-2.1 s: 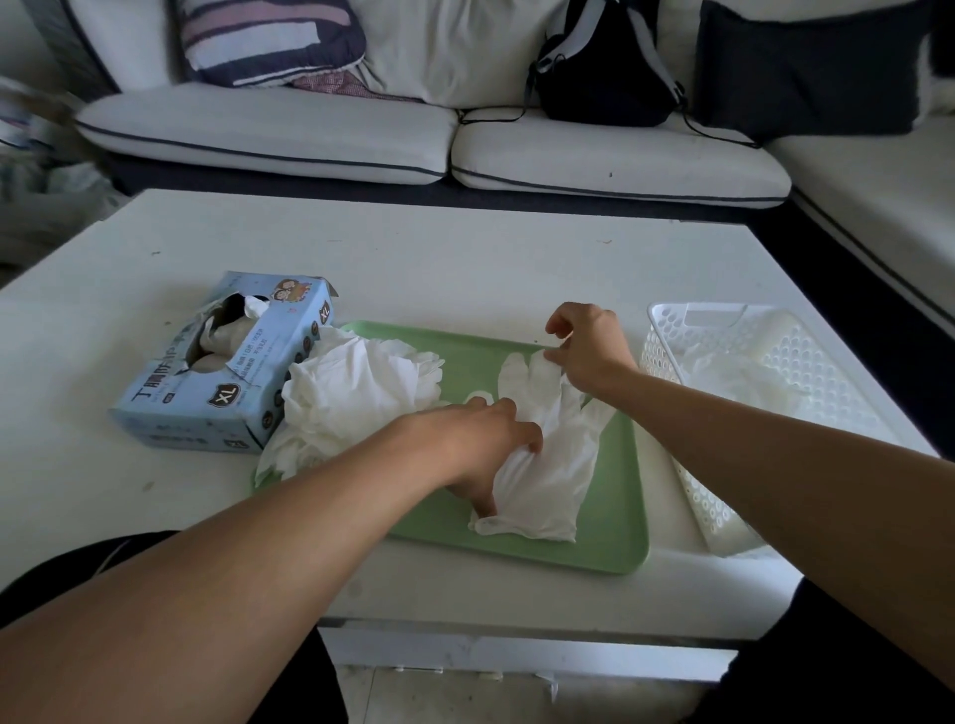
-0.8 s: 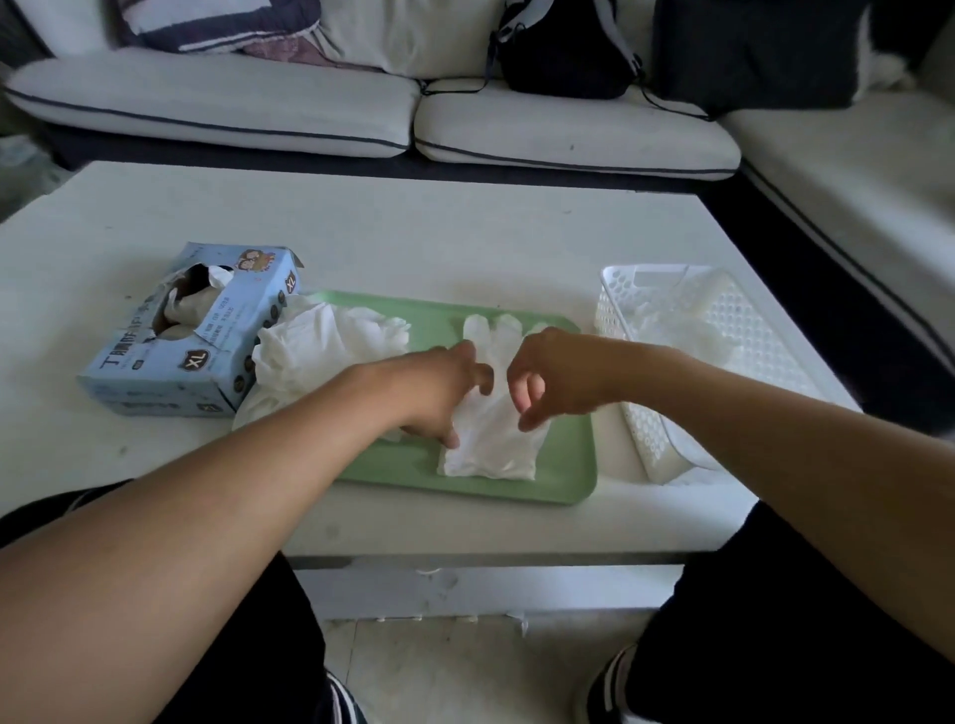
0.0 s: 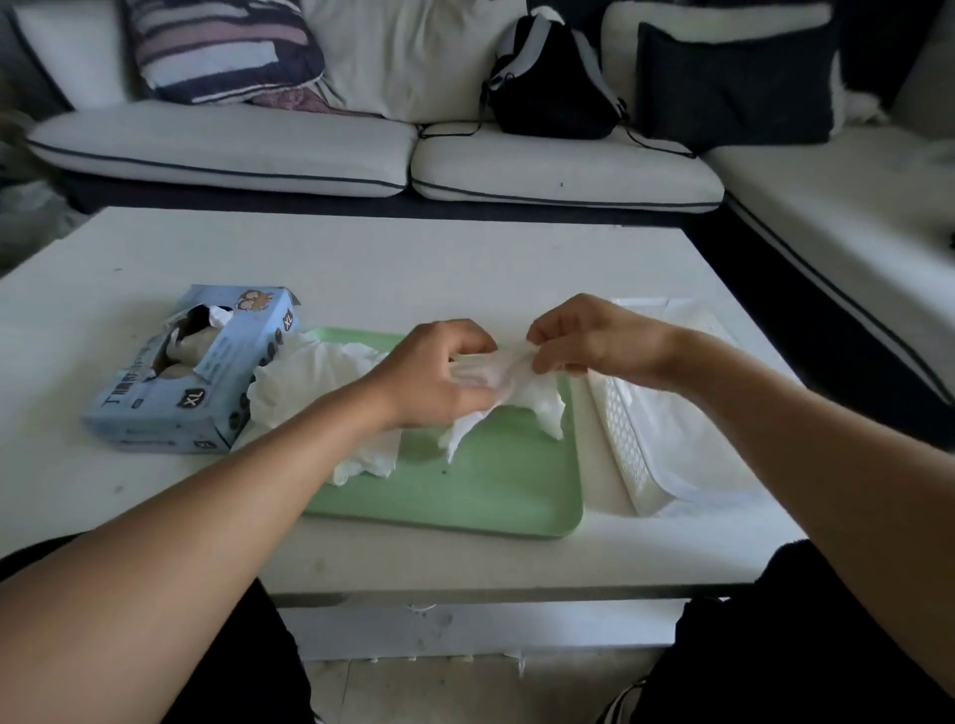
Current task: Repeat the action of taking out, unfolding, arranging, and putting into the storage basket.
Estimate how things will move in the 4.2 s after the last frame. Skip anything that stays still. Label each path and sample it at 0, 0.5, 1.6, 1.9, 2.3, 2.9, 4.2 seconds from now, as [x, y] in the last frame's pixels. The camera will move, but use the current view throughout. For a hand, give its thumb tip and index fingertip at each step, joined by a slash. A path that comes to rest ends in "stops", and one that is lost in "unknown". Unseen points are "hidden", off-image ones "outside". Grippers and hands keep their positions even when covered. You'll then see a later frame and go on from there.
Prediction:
white disposable glove: [507, 385] [615, 335] [745, 377] [731, 400] [722, 416] [698, 403] [657, 406]
left hand: [509, 395]/[495, 373] [588, 253]/[576, 274] [696, 399]/[697, 393] [684, 461]/[689, 459] [671, 463]/[707, 479] [671, 463]/[714, 482] [313, 434]/[355, 355]
right hand: [536, 371]/[551, 376] [621, 287]/[586, 283] [750, 412]/[749, 398] [744, 483]/[741, 471] [689, 404]/[676, 400] [699, 468]/[651, 374] [352, 437]/[363, 412]

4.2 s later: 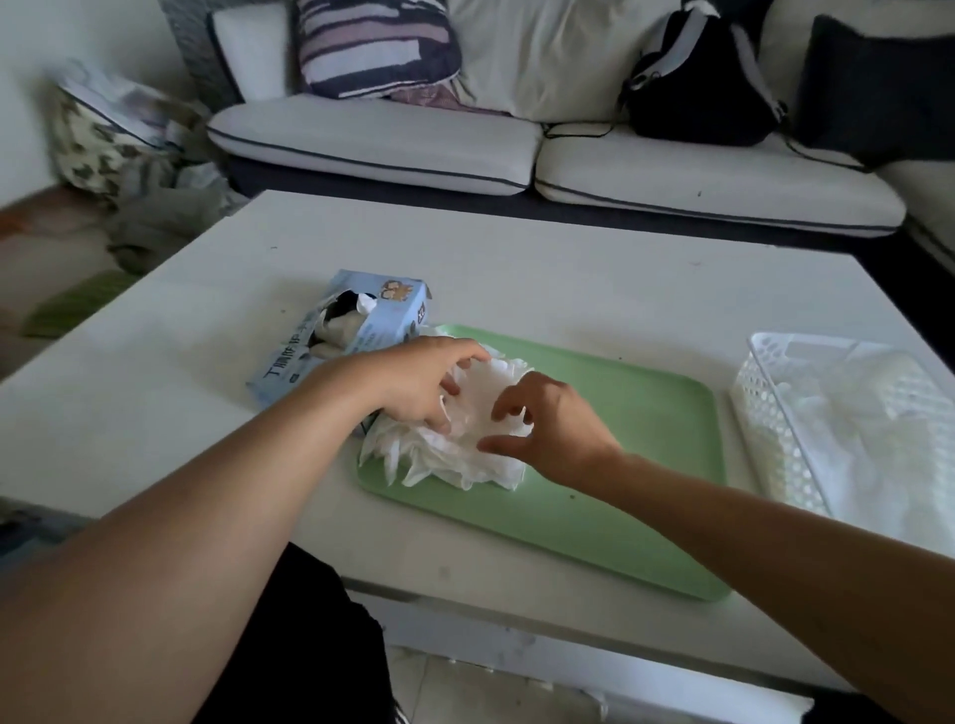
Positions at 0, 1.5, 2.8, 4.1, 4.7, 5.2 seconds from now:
white disposable glove: [470, 411] [720, 337] [867, 385] [698, 457] [680, 464] [671, 472]
white disposable glove: hidden hidden hidden hidden [480, 384] [499, 396]
left hand: [445, 433]/[490, 358] [595, 314]/[623, 299] [673, 294]/[692, 323] [574, 523]/[604, 524] [594, 523]/[600, 473] [521, 403]/[503, 373]
right hand: [482, 443]/[493, 419] [691, 322]/[684, 309] [717, 310]/[690, 322] [648, 527]/[635, 520] [638, 417]/[633, 372] [676, 408]/[696, 408]

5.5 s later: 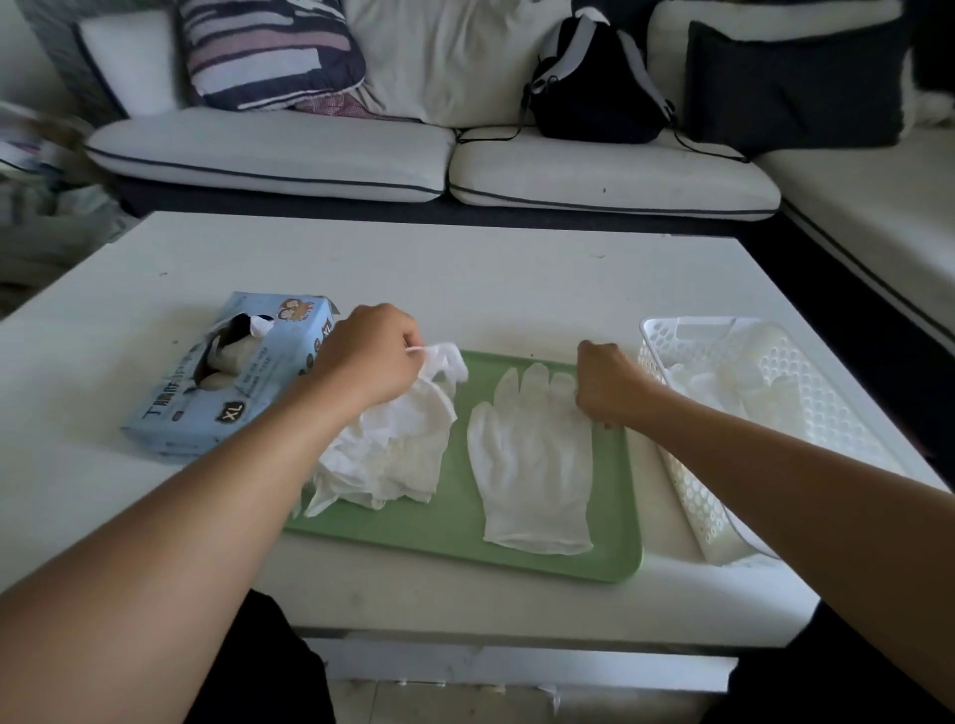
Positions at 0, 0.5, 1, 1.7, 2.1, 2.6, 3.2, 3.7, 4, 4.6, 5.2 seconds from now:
white disposable glove: [418, 385] [486, 334] [558, 352] [546, 362] [580, 308] [573, 351] [532, 386] [543, 396] [563, 301] [552, 414] [533, 453]
left hand: [416, 351]/[416, 362] [454, 283]/[453, 298] [502, 267]/[468, 255] [569, 351]/[561, 329] [531, 305]/[528, 317] [586, 312]/[566, 280] [546, 327]/[544, 314] [526, 311]/[522, 305] [535, 309]/[534, 303] [516, 468]/[531, 474] [486, 452]/[474, 427]
right hand: [602, 393]/[593, 390] [474, 340]/[474, 338] [563, 277]/[547, 273] [575, 322]/[549, 254] [641, 267]/[589, 215] [574, 315]/[547, 236] [586, 343]/[582, 353] [584, 322]/[585, 317] [603, 307]/[590, 296] [571, 480]/[559, 480] [557, 499]/[568, 486]

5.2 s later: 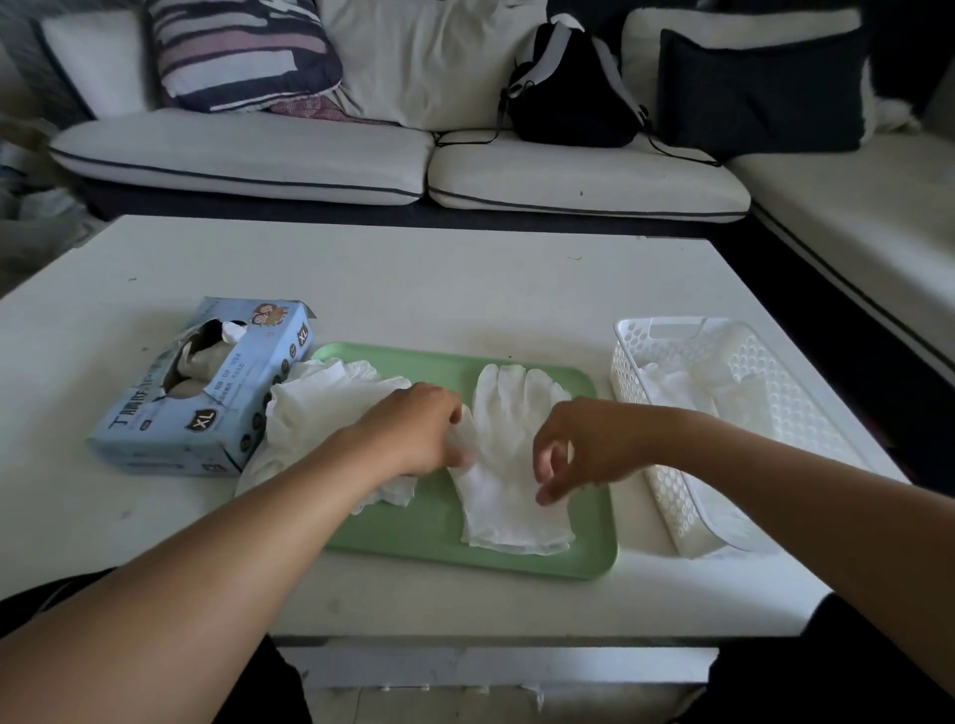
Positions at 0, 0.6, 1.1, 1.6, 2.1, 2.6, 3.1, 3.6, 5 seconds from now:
white disposable glove: [513, 485] [523, 473] [531, 464] [576, 460] [603, 401] [727, 294] outside [890, 257] [840, 455]
white disposable glove: [510, 455] [515, 452] [524, 446] [557, 454] [606, 392] [767, 278] [942, 366] [909, 250] [802, 455]
left hand: [465, 456]/[453, 431] [457, 450]/[474, 408] [505, 576]/[494, 512] [526, 469]/[520, 460] [575, 301]/[558, 310] [698, 178]/[652, 223] [841, 269]/[832, 272] [832, 184]/[791, 211] [701, 479]/[702, 452]
right hand: [535, 501]/[546, 487] [534, 557]/[538, 521] [535, 543]/[539, 523] [576, 474]/[588, 478] [638, 298]/[557, 330] [749, 209]/[730, 180] [928, 278]/[925, 264] [887, 195]/[903, 185] [733, 449]/[710, 388]

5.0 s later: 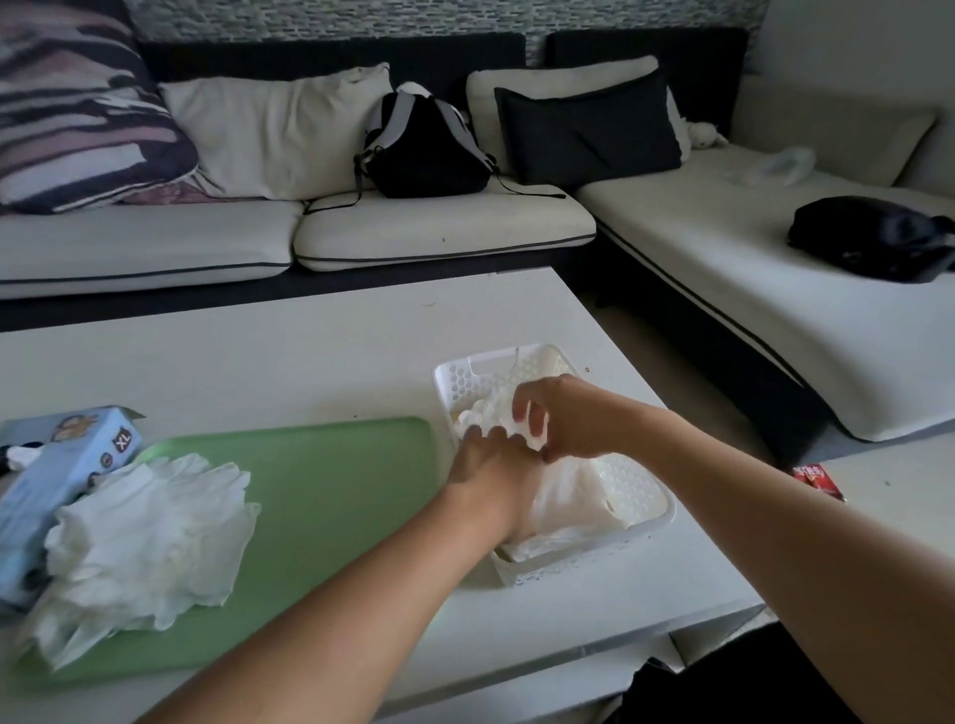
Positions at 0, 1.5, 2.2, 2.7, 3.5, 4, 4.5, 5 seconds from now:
white disposable glove: [548, 470] [415, 487] stops
white disposable glove: hidden outside outside [169, 436] [182, 442] [143, 489] [192, 398] [235, 527]
left hand: [514, 503]/[516, 476] [100, 616]/[128, 507] [188, 512]/[167, 479] [144, 541]/[134, 475] [263, 381]/[287, 382] [269, 423]/[263, 453] [235, 356]/[245, 369] [284, 570]/[302, 564]
right hand: [539, 468]/[518, 414] [146, 576]/[145, 544] [205, 516]/[211, 520] [279, 332]/[272, 345] [293, 366]/[318, 336] [308, 447]/[296, 441] [297, 374]/[299, 368] [343, 582]/[340, 580]

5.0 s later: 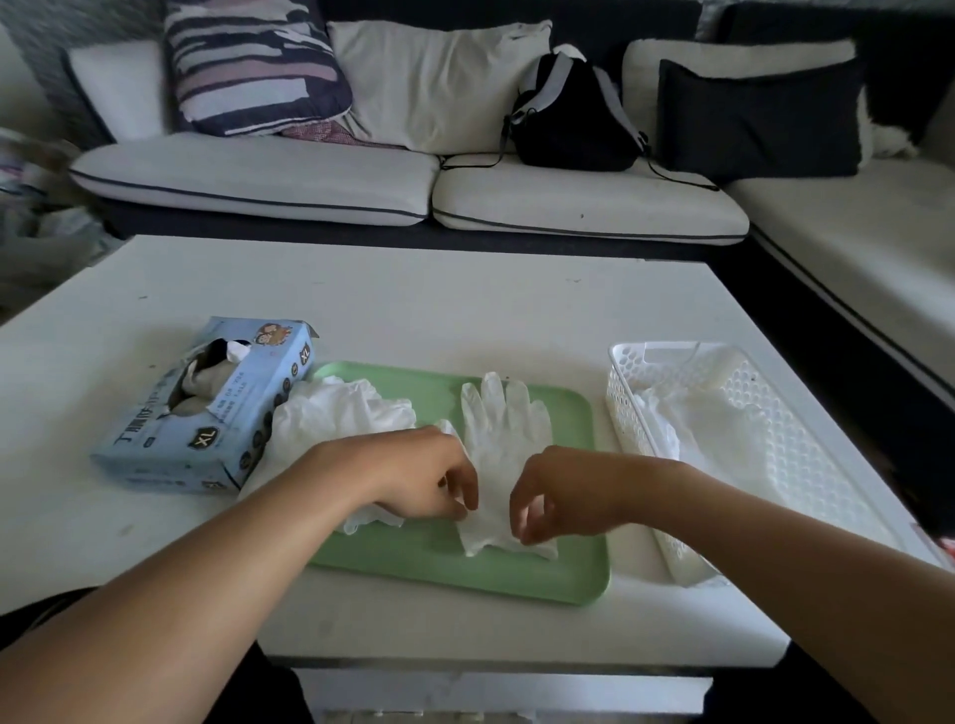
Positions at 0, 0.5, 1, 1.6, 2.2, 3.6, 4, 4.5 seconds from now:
white disposable glove: [503, 463] [496, 482] [490, 469] [497, 484] stops
white disposable glove: hidden hidden [362, 436] [370, 417] [361, 421] [552, 435] [510, 377] [454, 441]
left hand: [465, 510]/[478, 509] [470, 540]/[466, 540] [366, 480]/[327, 447] [369, 374]/[318, 393] [362, 406]/[350, 377] [551, 396]/[534, 366] [489, 312]/[508, 330] [467, 340]/[489, 354]
right hand: [521, 536]/[512, 532] [515, 557]/[515, 544] [507, 533]/[481, 452] [470, 505]/[459, 466] [383, 506]/[349, 408] [533, 305]/[523, 316] [544, 308]/[526, 321] [502, 358]/[494, 349]

